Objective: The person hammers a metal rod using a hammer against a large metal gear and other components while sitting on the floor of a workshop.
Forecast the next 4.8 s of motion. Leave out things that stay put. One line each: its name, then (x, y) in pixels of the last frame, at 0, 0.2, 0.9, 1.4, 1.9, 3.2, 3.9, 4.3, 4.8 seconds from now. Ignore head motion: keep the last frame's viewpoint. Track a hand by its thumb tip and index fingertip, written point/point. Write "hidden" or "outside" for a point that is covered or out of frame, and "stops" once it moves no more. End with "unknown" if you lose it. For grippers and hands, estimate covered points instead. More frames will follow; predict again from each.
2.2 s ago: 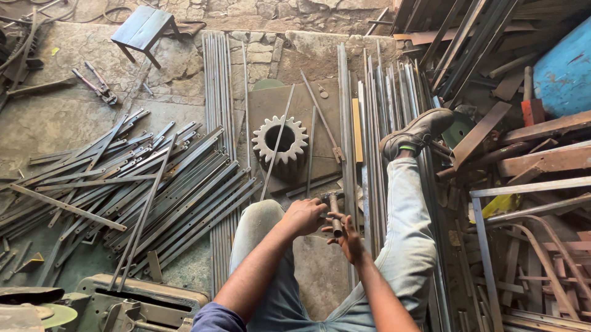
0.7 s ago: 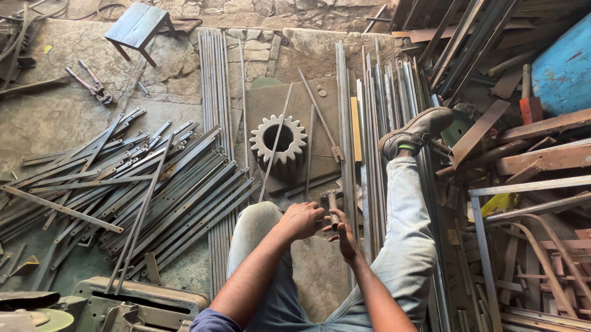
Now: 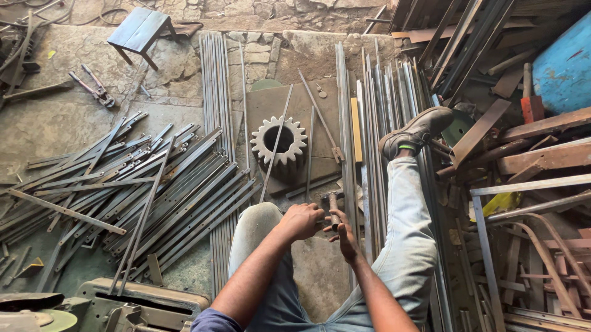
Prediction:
metal-handled hammer: (333, 209) (334, 210) (335, 212) (334, 209) (334, 209) (336, 224) (330, 227) (331, 217) (325, 164)
thin metal rod: (277, 142) (277, 142) (277, 142) (278, 139) (293, 126) (297, 120) (299, 124) (293, 144) (286, 147)
left hand: (321, 226)/(319, 219) (322, 227)/(319, 219) (267, 183)/(254, 175) (272, 193)/(275, 201) (298, 140)/(306, 140) (301, 136)/(317, 141) (304, 133)/(316, 141) (291, 145)/(302, 149) (277, 183)/(279, 193)
right hand: (342, 224)/(331, 208) (342, 224)/(331, 208) (339, 225)/(332, 214) (341, 228)/(334, 216) (340, 227)/(334, 216) (353, 235)/(337, 237) (329, 228)/(316, 231) (324, 230)/(311, 237) (332, 189)/(327, 195)

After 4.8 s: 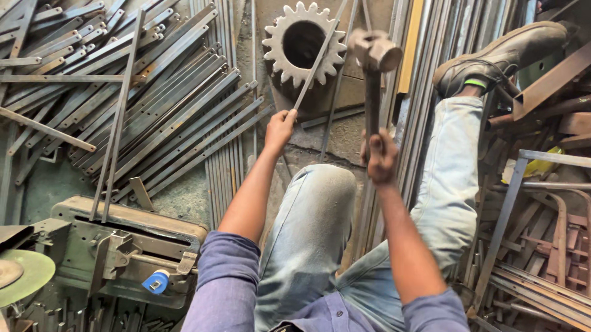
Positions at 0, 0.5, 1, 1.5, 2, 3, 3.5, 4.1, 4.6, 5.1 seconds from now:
metal-handled hammer: (372, 97) (364, 53) (362, 52) (392, 8) (349, 65) (454, 24) (359, 46) (433, 100) (582, 124) (441, 113)
thin metal rod: (319, 57) (309, 83) (297, 97) (292, 102) (290, 101) (296, 97) (294, 100) (249, 97) (300, 103) (311, 88)
left hand: (296, 105)/(296, 117) (277, 148)/(278, 158) (263, 172)/(264, 184) (255, 174)/(259, 188) (256, 169)/(262, 182) (265, 168)/(268, 175) (262, 165)/(268, 175) (244, 120)/(264, 123) (297, 140)/(302, 143) (306, 123)/(309, 131)
right hand: (376, 136)/(363, 138) (361, 93)/(360, 97) (360, 85)/(360, 91) (390, 26)/(376, 39) (348, 84)/(356, 89) (437, 69)/(421, 71) (354, 70)/(355, 80) (433, 127)/(416, 126) (583, 115)/(538, 135) (444, 153)/(452, 150)

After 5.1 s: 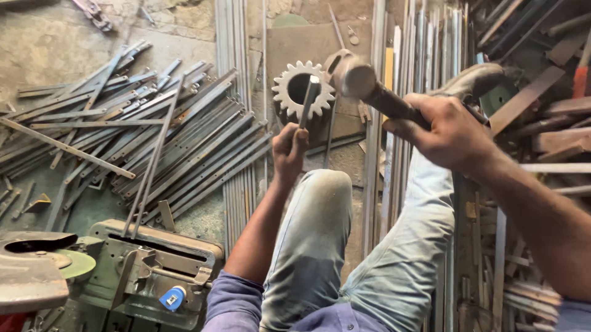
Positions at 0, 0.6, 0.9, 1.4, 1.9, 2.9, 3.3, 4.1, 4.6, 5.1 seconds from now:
metal-handled hammer: (388, 101) (363, 210) (361, 214) (360, 211) (361, 212) (367, 129) (342, 88) (361, 135) (364, 153) (357, 162)
thin metal rod: (307, 109) (287, 111) (304, 108) (328, 75) (331, 75) (303, 117) (295, 129) (322, 113) (338, 115) (338, 115)
thin metal rod: (159, 155) (159, 155) (159, 155) (159, 155) (159, 155) (159, 155) (159, 155) (159, 155) (159, 155) (163, 143)
left hand: (304, 131)/(307, 140) (285, 167)/(286, 176) (300, 141)/(305, 149) (331, 97)/(348, 92) (328, 86)/(344, 96) (280, 181)/(275, 184) (262, 201)/(258, 201) (306, 178)/(301, 172) (237, 172)/(227, 166) (164, 199)/(130, 188)
right hand: (394, 126)/(403, 127) (352, 183)/(352, 199) (347, 189)/(349, 199) (346, 199)/(350, 204) (348, 197)/(350, 205) (368, 146)/(370, 131) (343, 99)/(348, 84) (358, 140)/(365, 132) (360, 157)/(366, 150) (361, 170)/(366, 161)

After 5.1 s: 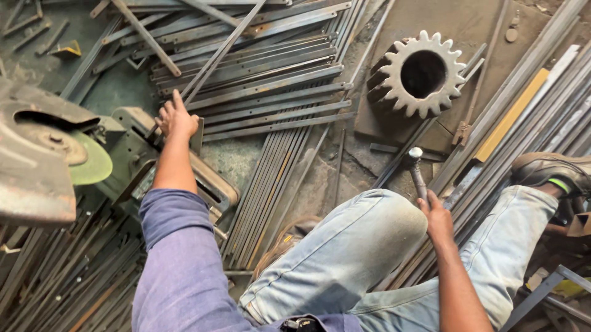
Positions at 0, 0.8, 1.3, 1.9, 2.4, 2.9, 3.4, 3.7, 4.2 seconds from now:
metal-handled hammer: (419, 183) (415, 184) (414, 186) (416, 186) (416, 186) (453, 163) (441, 88) (494, 76) (434, 136)
thin metal rod: (226, 48) (291, 71) (374, 79) (449, 59) (459, 67) (402, 75) (399, 74) (396, 80) (407, 88)
thin metal rod: (218, 48) (294, 70) (304, 85) stops
left hand: (203, 114)/(173, 85) (269, 134)/(261, 132) (364, 113)/(367, 116) (458, 92)/(474, 104) (474, 84)/(475, 113) (381, 116)/(376, 134) (377, 111)/(369, 125) (354, 139)/(348, 149) (378, 140)/(375, 157)
right hand: (420, 196)/(428, 187) (412, 196)/(423, 188) (412, 197)/(422, 190) (413, 199)/(420, 191) (413, 198)/(424, 191) (449, 183)/(457, 167) (436, 99)/(456, 83) (478, 94)/(504, 72) (426, 150)/(442, 140)

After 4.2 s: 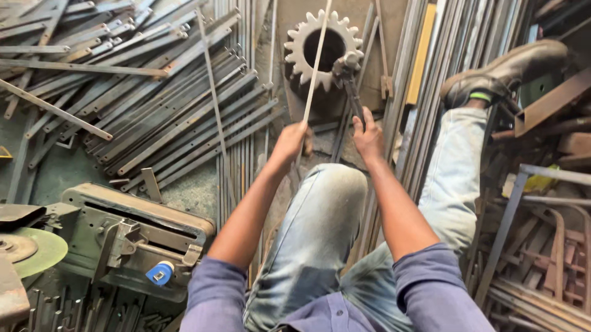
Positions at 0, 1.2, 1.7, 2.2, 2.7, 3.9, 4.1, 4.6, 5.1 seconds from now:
metal-handled hammer: (354, 97) (364, 109) (337, 66) (333, 59) (343, 13) (400, 74) (519, 5) (379, 71) (430, 135)
thin metal rod: (317, 65) (316, 59) (303, 61) (284, 95) (280, 106) (312, 90) (311, 97) (309, 96) (305, 61)
left hand: (306, 120)/(312, 135) (313, 85)/(317, 97) (275, 111)/(273, 120) (253, 160)/(253, 170) (246, 183)/(248, 194) (284, 149)/(286, 155) (282, 158)/(280, 159) (279, 155)/(276, 158) (304, 131)/(304, 122)
right hand: (351, 111)/(362, 97) (369, 134)/(359, 144) (347, 83)/(347, 88) (346, 74)/(345, 86) (345, 37)/(344, 54) (413, 120)/(395, 118) (492, 58)/(461, 53) (357, 101)/(370, 102) (399, 173)/(403, 172)

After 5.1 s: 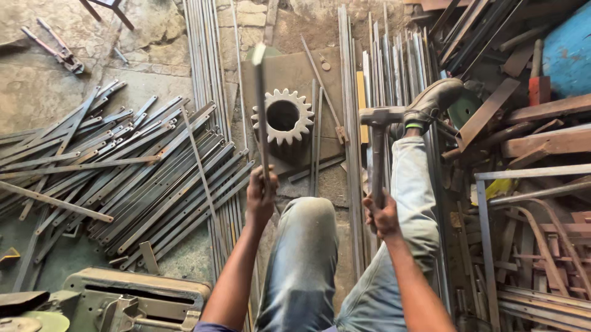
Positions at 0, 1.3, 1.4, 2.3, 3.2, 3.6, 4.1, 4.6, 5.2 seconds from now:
metal-handled hammer: (378, 161) (376, 192) (362, 210) (342, 241) (342, 244) (340, 167) (334, 135) (340, 195) (334, 190)
thin metal rod: (262, 124) (293, 132) (285, 118) (289, 96) (292, 104) (293, 124) (295, 123) (309, 101) (304, 113)
left hand: (273, 177)/(272, 170) (296, 163)/(292, 172) (289, 171)/(283, 177) (292, 118)/(308, 116) (293, 119)/(306, 127) (288, 167)/(298, 175) (288, 172)/(296, 182) (314, 124)/(332, 123) (302, 127)/(314, 131)
right hand: (363, 197)/(367, 197) (369, 189)/(365, 193) (348, 200)/(352, 207) (325, 224)/(322, 226) (332, 233)/(321, 238) (348, 186)/(343, 193) (329, 151)/(337, 144) (339, 200)/(349, 195) (338, 204)/(326, 217)

